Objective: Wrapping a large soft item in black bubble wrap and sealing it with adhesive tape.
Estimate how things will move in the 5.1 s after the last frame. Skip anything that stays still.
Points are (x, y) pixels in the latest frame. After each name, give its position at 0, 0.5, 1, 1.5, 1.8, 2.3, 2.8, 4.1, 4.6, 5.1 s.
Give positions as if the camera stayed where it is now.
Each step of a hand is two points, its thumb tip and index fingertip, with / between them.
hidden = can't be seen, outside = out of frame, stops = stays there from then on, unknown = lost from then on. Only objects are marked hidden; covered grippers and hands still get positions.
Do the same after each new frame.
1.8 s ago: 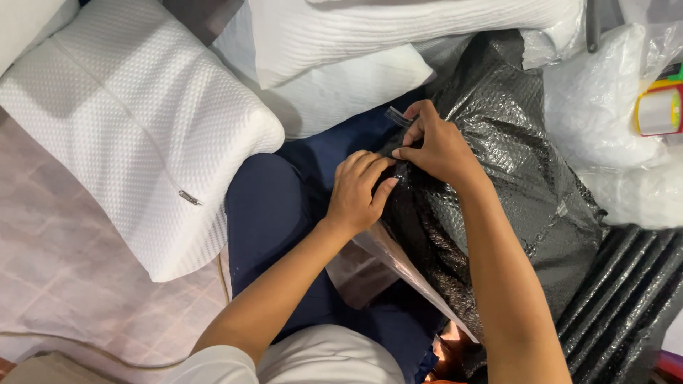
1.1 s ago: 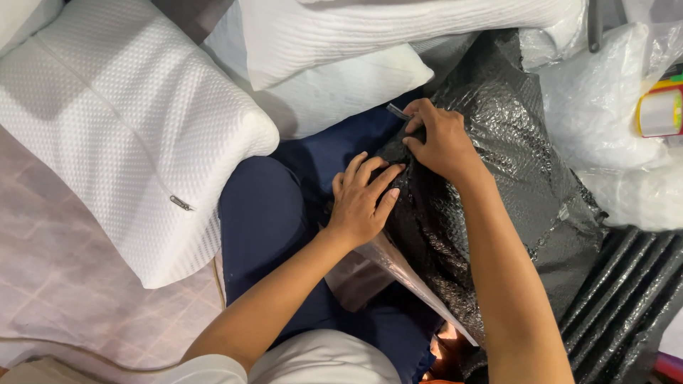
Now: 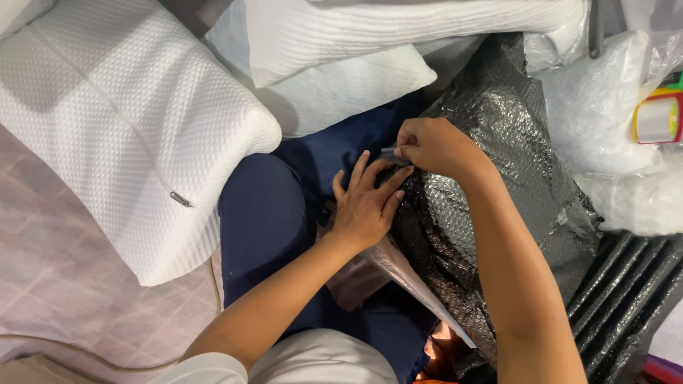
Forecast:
black bubble-wrapped package: (491, 194) (492, 194) (491, 194) (491, 195) (490, 198) (490, 200) (487, 203) (485, 238) (468, 245) (463, 246)
clear tape strip: (393, 155) (396, 156) (399, 156) (401, 157) (401, 159) (407, 159) (406, 164) hidden hidden hidden
left hand: (401, 192)/(410, 170) (403, 194)/(411, 171) (403, 194)/(411, 171) (404, 194)/(412, 172) (405, 196)/(413, 176) (404, 198)/(412, 176) (402, 196)/(406, 176) (427, 209)/(423, 179) (439, 241)/(444, 210) (436, 209)/(429, 180)
right hand: (406, 152)/(403, 151) (408, 155)/(407, 152) (415, 152)/(414, 152) (418, 150)/(416, 152) (415, 152)/(416, 154) (429, 145)/(429, 143) (403, 197)/(412, 164) (469, 346)/(498, 339) (442, 326)/(470, 327) (451, 344)/(475, 343)

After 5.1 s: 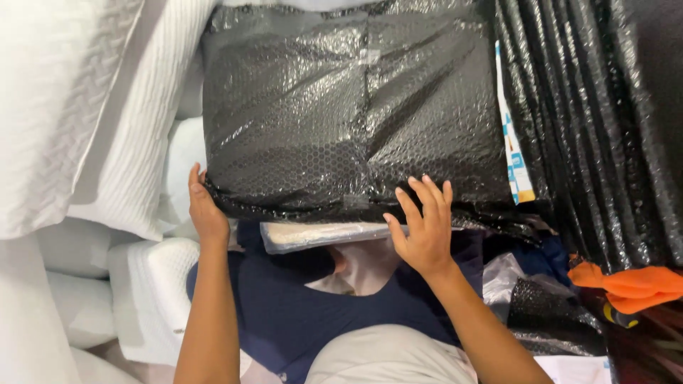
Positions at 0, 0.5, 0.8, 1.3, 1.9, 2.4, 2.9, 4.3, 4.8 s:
red, yellow and green tape dispenser: outside outside outside outside outside (353, 166) (355, 227) (347, 217) (345, 222)
left hand: (193, 183)/(197, 163) (191, 147)/(180, 131) (243, 59)/(227, 33) outside outside (358, 167)/(334, 120) (373, 240)/(347, 178) (340, 191)/(352, 175) (337, 198)/(353, 186)
right hand: (383, 213)/(397, 188) (415, 150)/(421, 127) (388, 2)/outside outside (364, 24)/(374, 1) (401, 148)/(411, 111) (366, 195)/(373, 194) (363, 187)/(373, 190) (369, 180)/(379, 188)

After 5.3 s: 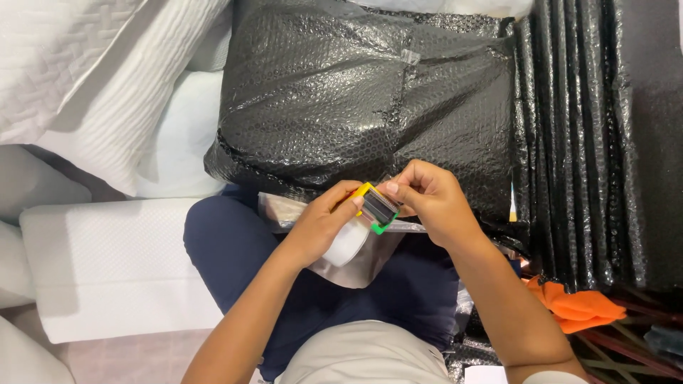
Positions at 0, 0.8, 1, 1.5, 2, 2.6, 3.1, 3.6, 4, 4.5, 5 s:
red, yellow and green tape dispenser: (357, 224) (350, 221) (350, 221) (347, 221) (344, 221) (353, 236) (333, 146) (359, 37) outside outside outside
clear tape strip: hidden hidden hidden hidden (376, 183) (383, 184) hidden hidden hidden hidden (380, 169)
left hand: (360, 200)/(370, 191) (359, 201)/(365, 186) (362, 200)/(367, 188) (361, 200)/(366, 189) (363, 200)/(367, 192) (377, 219)/(384, 206) (284, 109)/(317, 99) outside outside (304, 6)/outside (380, 164)/(379, 160)
right hand: (389, 187)/(397, 196) (384, 191)/(386, 198) (384, 188)/(386, 196) (381, 187)/(384, 195) (382, 183)/(383, 191) (387, 172)/(385, 179) (378, 180)/(360, 160) (376, 63)/(374, 54) outside outside (380, 170)/(393, 130)

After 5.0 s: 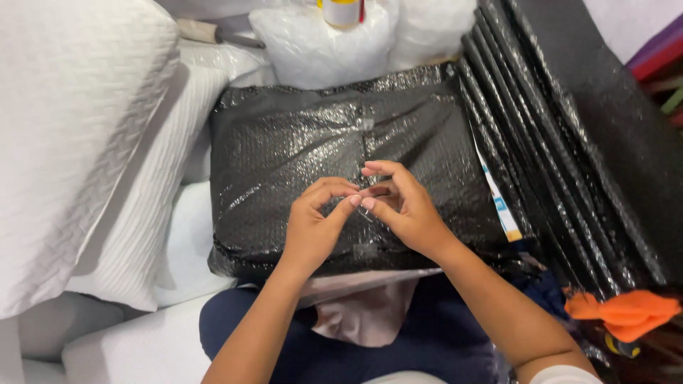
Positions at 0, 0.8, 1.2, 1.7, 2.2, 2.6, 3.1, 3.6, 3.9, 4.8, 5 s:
black bubble-wrapped package: (347, 176) (347, 176) (347, 176) (345, 174) (324, 174) (329, 172) (327, 174) (329, 169) (325, 174) stops
clear tape strip: (363, 203) (374, 285) (401, 282) (554, 297) (519, 237) (520, 228) (522, 231) (513, 224) (502, 219) (487, 214) (486, 212)
left hand: (360, 199)/(359, 196) (391, 277)/(379, 236) (384, 276)/(385, 267) (455, 248)/(467, 225) (463, 241)/(485, 206) (481, 287)/(481, 217) (464, 258)/(477, 225) (471, 256)/(476, 229) (505, 254)/(481, 230) (490, 225)/(478, 223) (488, 225)/(474, 224)
right hand: (364, 203)/(368, 165) (397, 273)/(373, 283) (411, 283)/(409, 283) (528, 286)/(567, 290) (508, 248)/(543, 241) (497, 247)/(525, 230) (502, 245)/(525, 232) (488, 233)/(513, 220) (477, 232)/(502, 218) (468, 225)/(490, 210) (470, 225)/(489, 210)

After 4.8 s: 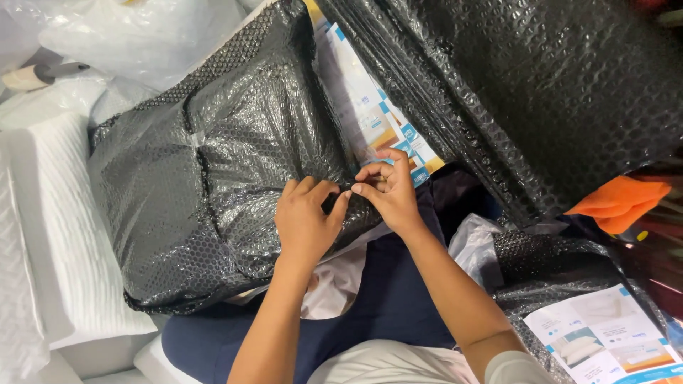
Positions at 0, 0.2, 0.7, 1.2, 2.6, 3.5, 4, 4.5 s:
clear tape strip: (374, 162) (371, 162) (367, 168) (364, 172) (355, 177) stops
left hand: (347, 194)/(337, 195) (348, 193)/(336, 196) (344, 187)/(335, 194) (345, 192)/(336, 193) (342, 190)/(336, 193) (349, 181)/(325, 147) (345, 180)/(327, 146) (343, 179)/(327, 148)
right hand: (354, 186)/(378, 155) (353, 186)/(376, 156) (359, 189)/(374, 164) (356, 188)/(373, 165) (349, 186)/(358, 185) stops

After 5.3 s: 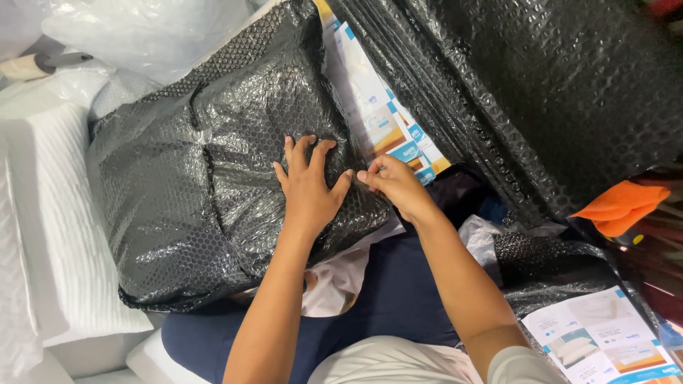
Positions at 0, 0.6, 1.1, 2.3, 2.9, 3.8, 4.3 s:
black bubble-wrapped package: (229, 171) (226, 171) (214, 178) (208, 201) (218, 208) (207, 195) (204, 223)
left hand: (348, 174)/(333, 144) (349, 173)/(334, 144) (348, 175)/(334, 145) (182, 274)/(171, 259) (99, 269)/(88, 265) (42, 175)/(38, 163) (118, 298)/(101, 300)
right hand: (358, 174)/(368, 175) (366, 182)/(375, 177) (357, 215)/(357, 186) (329, 236)/(344, 193) (338, 117)/(367, 97) (340, 231)/(355, 212) (232, 171)/(224, 136)

